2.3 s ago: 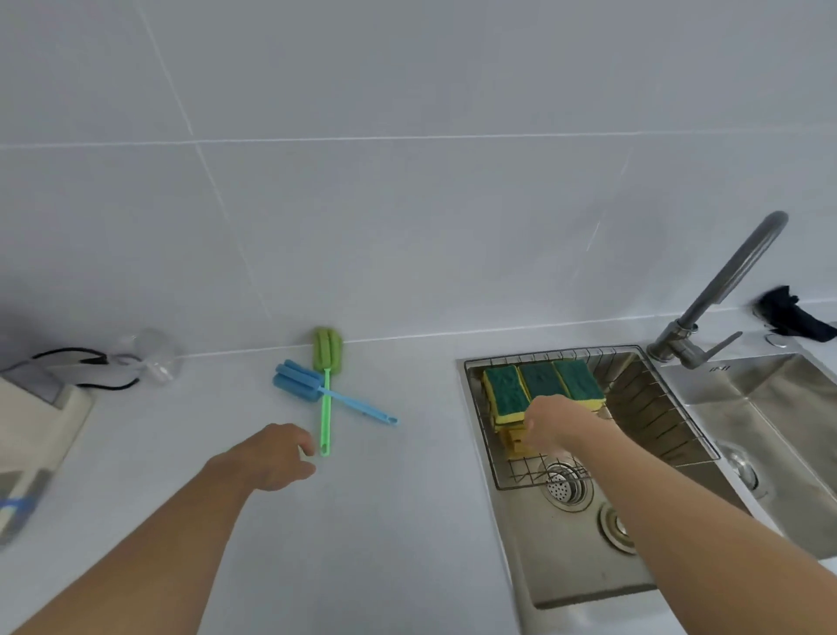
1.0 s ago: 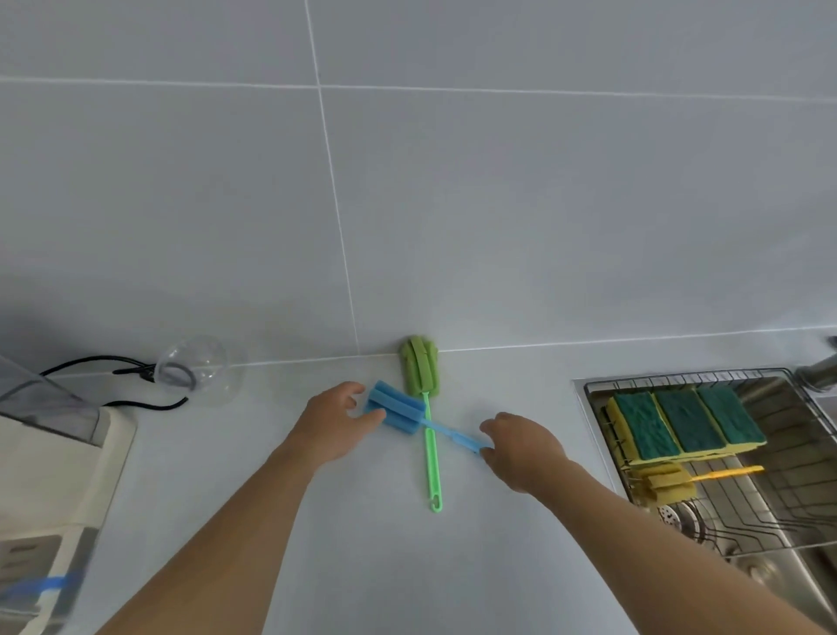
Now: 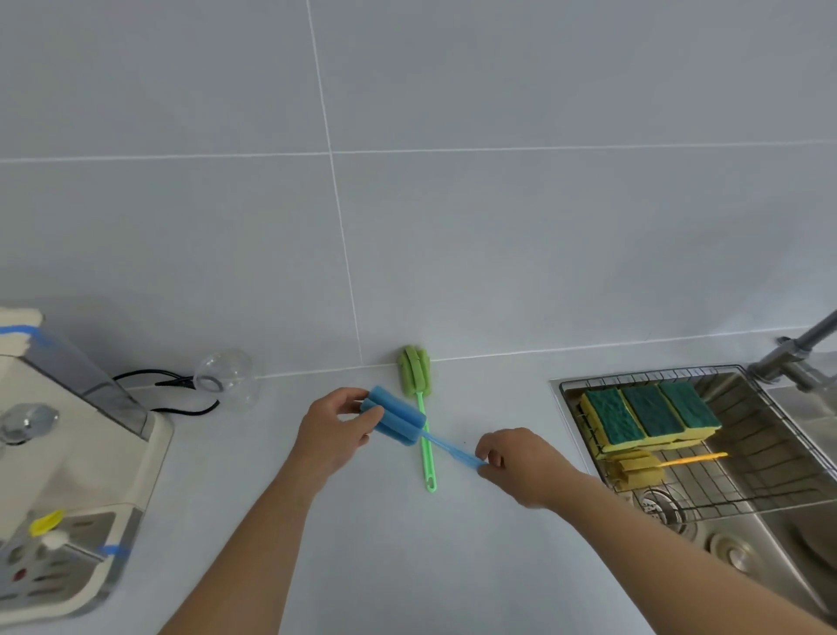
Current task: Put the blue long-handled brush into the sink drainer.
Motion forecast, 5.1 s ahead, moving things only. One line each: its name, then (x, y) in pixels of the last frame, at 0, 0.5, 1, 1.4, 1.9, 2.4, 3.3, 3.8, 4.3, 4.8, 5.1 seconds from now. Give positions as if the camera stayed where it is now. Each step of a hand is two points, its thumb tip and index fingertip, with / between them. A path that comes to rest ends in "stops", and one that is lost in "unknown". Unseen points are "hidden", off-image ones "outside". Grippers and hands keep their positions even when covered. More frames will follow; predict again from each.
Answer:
blue long-handled sponge brush: (428, 436) (497, 443) (565, 432) (684, 454) (776, 463) (757, 474) (710, 471) (700, 468) (702, 469) (714, 470) (715, 466)
left hand: (377, 409)/(373, 396) (468, 451)/(463, 433) (574, 465)/(581, 464) (683, 476)/(687, 474) (734, 492)/(731, 484) (716, 483)/(713, 478) (679, 468)/(683, 463) (676, 466)/(674, 459) (674, 463)/(677, 465) (673, 472)/(669, 476) (608, 484)/(599, 476)
right hand: (478, 461)/(478, 457) (516, 519)/(520, 518) (577, 508)/(574, 500) (817, 421)/(798, 381) outside outside/(816, 450) (760, 465)/(739, 443) (751, 469)/(726, 439) (756, 470)/(730, 438) (797, 468)/(778, 449) (818, 484)/(800, 474)

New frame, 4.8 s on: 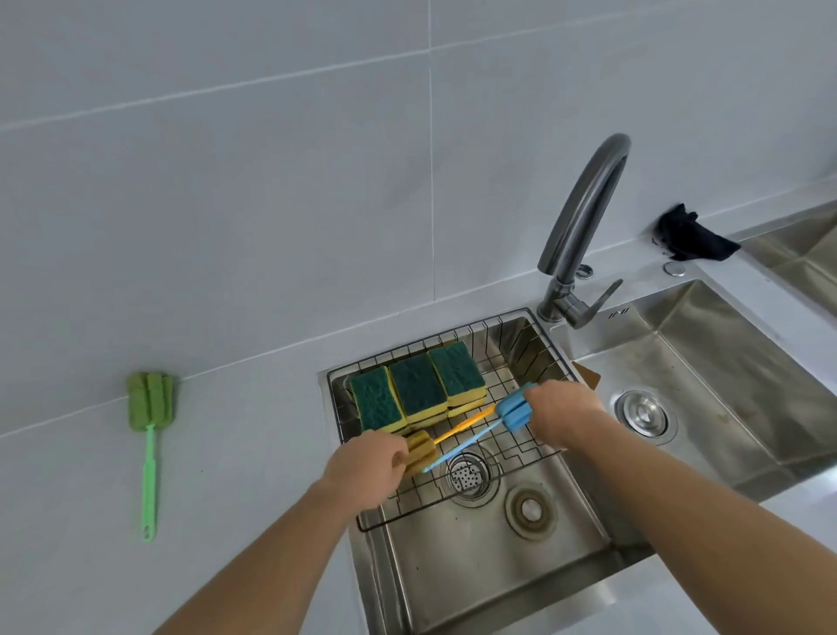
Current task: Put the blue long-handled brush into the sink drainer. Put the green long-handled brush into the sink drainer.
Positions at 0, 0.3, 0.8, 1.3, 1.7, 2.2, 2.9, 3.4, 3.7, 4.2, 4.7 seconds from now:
green long-handled sponge brush: (150, 448) (150, 448) (150, 448) (150, 448) (150, 448) (150, 448) (142, 444) (100, 461) (105, 487) (179, 544) (352, 515)
left hand: (404, 458)/(406, 462) (318, 495)/(322, 484) (154, 581)/(165, 551) (34, 615)/(51, 585) (79, 551)/(91, 536) (138, 509)/(135, 500) (147, 500)/(139, 502) (117, 540)/(99, 534) (124, 579)/(118, 565) (66, 466)/(105, 445) (270, 483)/(269, 471)
right hand: (540, 420)/(531, 401) (532, 443)/(526, 433) (407, 466)/(402, 461) (249, 475)/(264, 454) (192, 457)/(209, 441) (160, 431)/(188, 412) (137, 418)/(138, 411) (98, 460)/(104, 463) (94, 502)/(104, 505) (196, 545)/(188, 561) (369, 525)/(361, 527)

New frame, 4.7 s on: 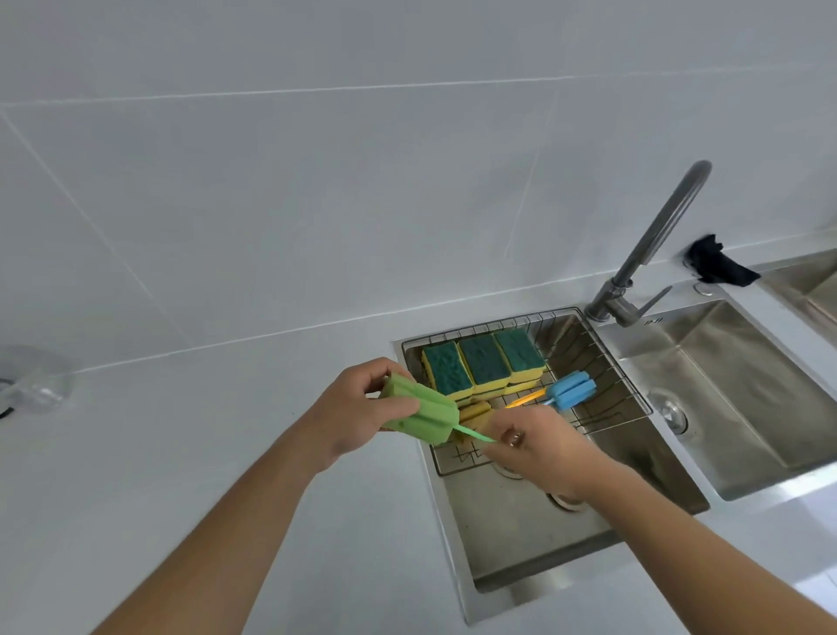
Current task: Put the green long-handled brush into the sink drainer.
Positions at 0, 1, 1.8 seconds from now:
green long-handled sponge brush: (476, 436) (548, 412) (536, 420)
left hand: (415, 402)/(415, 391) (518, 428)/(513, 402) (507, 433)/(498, 416)
right hand: (482, 450)/(478, 449) (590, 409)/(576, 396) (578, 406)/(570, 400)

